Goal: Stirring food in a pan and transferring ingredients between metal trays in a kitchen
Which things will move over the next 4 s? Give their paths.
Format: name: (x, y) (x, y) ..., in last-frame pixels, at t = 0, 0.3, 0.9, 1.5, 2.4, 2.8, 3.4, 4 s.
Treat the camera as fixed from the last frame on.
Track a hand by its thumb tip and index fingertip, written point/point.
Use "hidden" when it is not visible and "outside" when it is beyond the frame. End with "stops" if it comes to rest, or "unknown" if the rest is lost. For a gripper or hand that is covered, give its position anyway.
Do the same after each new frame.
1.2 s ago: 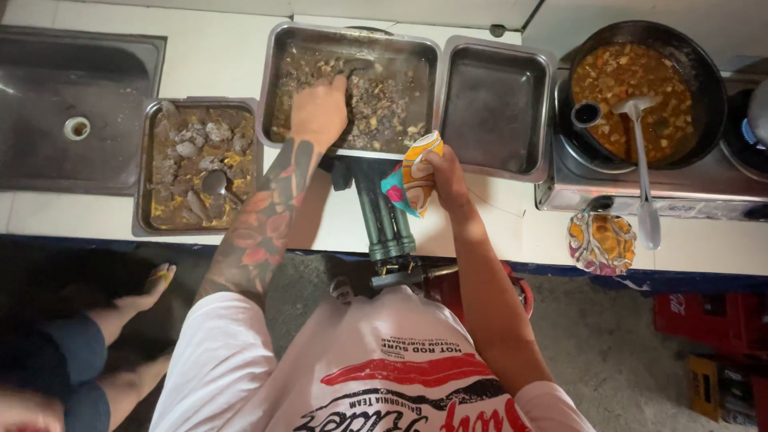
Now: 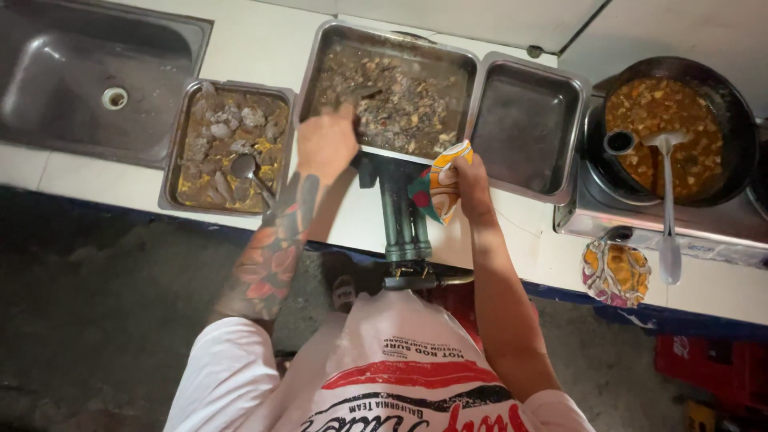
pink-handled serving spoon: (355, 98) (334, 94) (321, 70) (330, 113) (312, 142) stops
orange and teal pot holder: (440, 182) (442, 181) (444, 182) (443, 182) (446, 187) (448, 187) (449, 187) (474, 236)
metal tray of meat chunks in yellow sauce: (230, 148) (230, 148) (230, 148) (230, 148) (230, 148) (231, 128) (244, 74) (254, 106)
left hand: (346, 126)/(349, 116) (326, 129)/(328, 119) (310, 91)/(312, 88) (324, 144)/(322, 132) (226, 223)/(219, 224) (231, 194)/(232, 190) (227, 142)/(226, 140) (495, 273)/(494, 260)
right hand: (443, 160)/(446, 164) (449, 161)/(451, 162) (458, 162)/(462, 167) (449, 159)/(452, 163) (460, 159)/(466, 160) (458, 160)/(464, 160) (466, 166)/(468, 173) (496, 242)/(496, 223)

